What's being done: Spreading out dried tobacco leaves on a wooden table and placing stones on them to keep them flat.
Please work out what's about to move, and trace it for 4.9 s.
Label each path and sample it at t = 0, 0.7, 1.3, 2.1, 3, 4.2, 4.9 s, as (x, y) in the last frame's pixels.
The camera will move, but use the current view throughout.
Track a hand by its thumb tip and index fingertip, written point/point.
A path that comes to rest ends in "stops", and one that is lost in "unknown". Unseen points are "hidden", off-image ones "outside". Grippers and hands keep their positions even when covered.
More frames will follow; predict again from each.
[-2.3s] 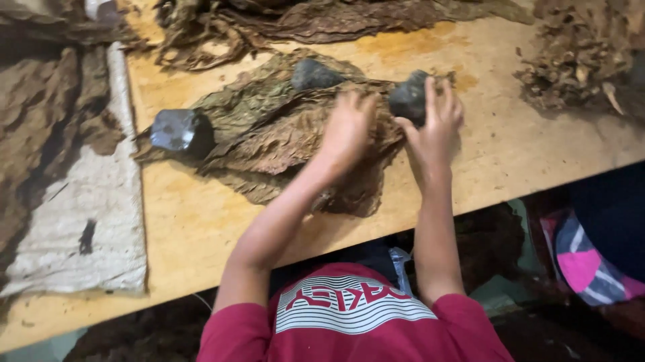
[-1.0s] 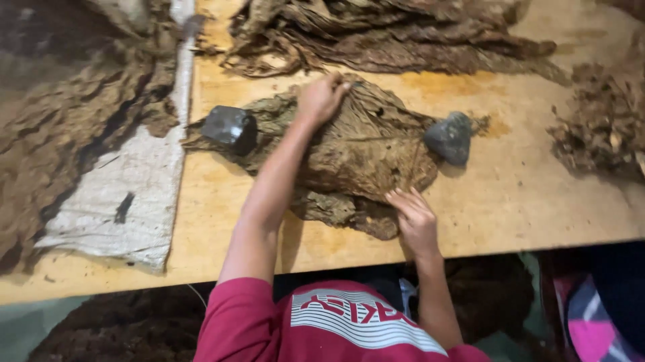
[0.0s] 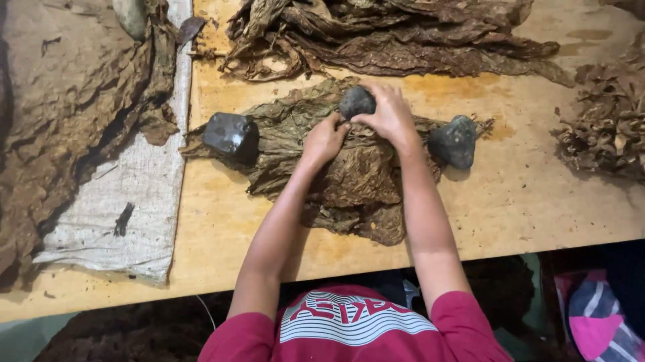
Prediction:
dark oval stone: (357, 103) (450, 75) (438, 78) (369, 110) stops
wrinkled brown tobacco leaf: (338, 161) (344, 158) (351, 143) (333, 147) (336, 153) (339, 156) (331, 144)
left hand: (350, 125)/(345, 123) (374, 115)/(351, 125) (367, 84)/(360, 91) (334, 95)/(334, 87) (346, 203)/(352, 194) (365, 222)/(368, 210) (390, 175)/(394, 173)
right hand: (355, 121)/(363, 84) (418, 101)/(462, 57) (413, 96)/(448, 61) (366, 142)/(369, 116) (392, 202)/(387, 201) (394, 214)/(390, 214) (327, 185)/(355, 167)

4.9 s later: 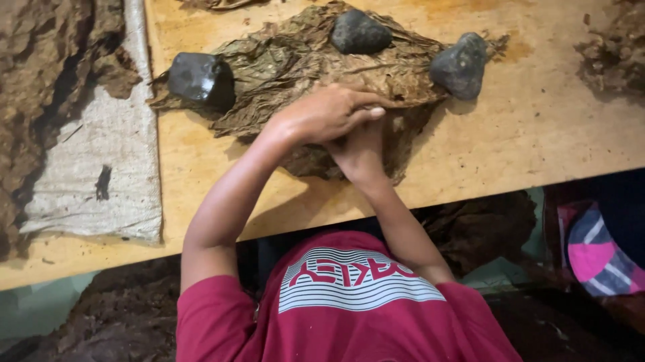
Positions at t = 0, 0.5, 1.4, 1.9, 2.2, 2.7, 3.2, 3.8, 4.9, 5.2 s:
round grey-green stone: hidden (343, 149) (379, 125) (373, 135) (371, 134) (377, 134) stops
wrinkled brown tobacco leaf: (312, 78) (315, 74) (316, 95) (325, 100) (325, 99) (332, 92) (328, 93) (327, 95) (321, 96) (318, 97)
left hand: (382, 110)/(388, 108) (358, 110)/(365, 109) (359, 186)/(364, 162) (290, 83)/(279, 75) (306, 77)/(279, 82) (287, 43)/(264, 39) (240, 63)/(227, 68) (199, 98)/(187, 95) (205, 87)/(201, 85) (200, 66)/(196, 64)
right hand: (315, 129)/(345, 105) (330, 173)/(359, 121) (359, 145)/(399, 103) (350, 151)/(393, 114) (341, 152)/(360, 132) (269, 129)/(275, 84) (270, 132)/(272, 84) (250, 135)/(254, 80) (243, 156)/(231, 105) (258, 123)/(238, 94)

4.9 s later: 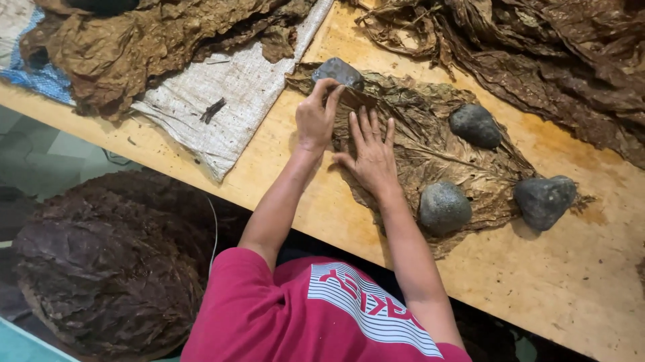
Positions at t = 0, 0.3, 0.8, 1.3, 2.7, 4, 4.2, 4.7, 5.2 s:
glossy black angular stone: (338, 76) (338, 76) (338, 76) (338, 76) hidden (345, 83) (338, 81) (317, 72) (355, 88)
left hand: (345, 90)/(342, 87) (354, 74)/(350, 71) (422, 113)/(392, 96) (436, 91)/(427, 75) (375, 74)/(352, 71) (357, 108)/(344, 59) (352, 100)/(338, 58) (321, 81)/(303, 43) (367, 114)/(360, 65)
right hand: (331, 157)/(349, 114) (358, 140)/(362, 109) (362, 145)/(362, 124) (358, 141)/(361, 115) (362, 143)/(352, 116) (352, 132)/(370, 101) (339, 137)/(359, 102) (325, 150)/(342, 110) (325, 149)/(338, 123)

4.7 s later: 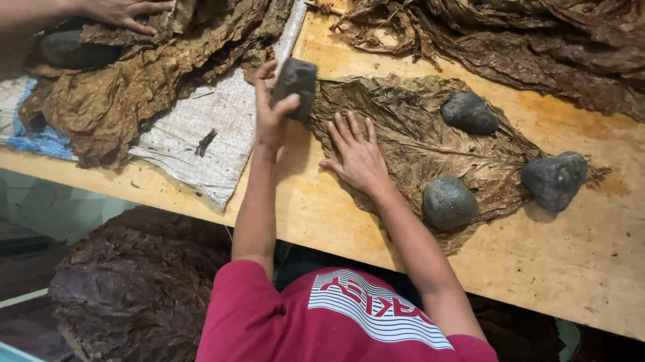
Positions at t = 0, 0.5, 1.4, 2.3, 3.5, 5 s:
glossy black angular stone: (295, 88) (339, 95) (330, 98) stops
large tobacco leaf with pale underside: hidden hidden (567, 33) (565, 41) (425, 145) (472, 128)
left hand: (298, 99)/(275, 64) (353, 120)/(337, 74) (400, 156)/(406, 126) (401, 152)/(406, 122) (420, 168)/(419, 149) (410, 155)/(403, 151)
right hand: (317, 163)/(327, 120) (318, 160)/(327, 133) (441, 120)/(434, 99) (606, 52)/(602, 47) (440, 195)/(453, 168) (634, 117)/(625, 122)

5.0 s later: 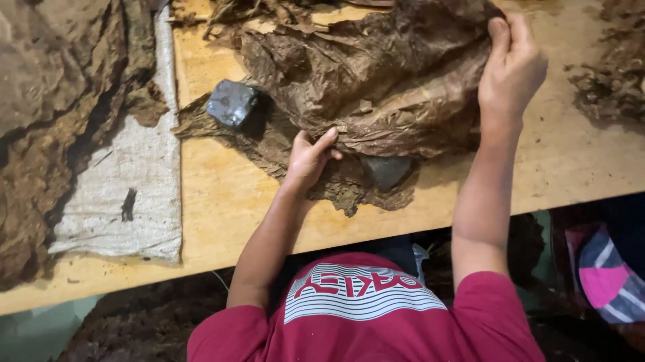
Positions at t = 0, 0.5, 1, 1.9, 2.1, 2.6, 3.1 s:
large tobacco leaf with pale underside: (373, 85) (426, 68) (428, 107) (413, 86) (363, 110) (350, 118) (348, 112)
left hand: (335, 131)/(328, 129) (337, 139)/(335, 132) (338, 146)/(324, 120) (231, 65)/(235, 51) (225, 112)/(252, 87) (202, 129)/(220, 114) (402, 73)/(403, 68)
right hand: (500, 20)/(496, 27) outside (536, 70)/(571, 64) (584, 126)/(580, 95) (450, 171)/(435, 151) (425, 184)/(416, 170) (495, 74)/(510, 65)

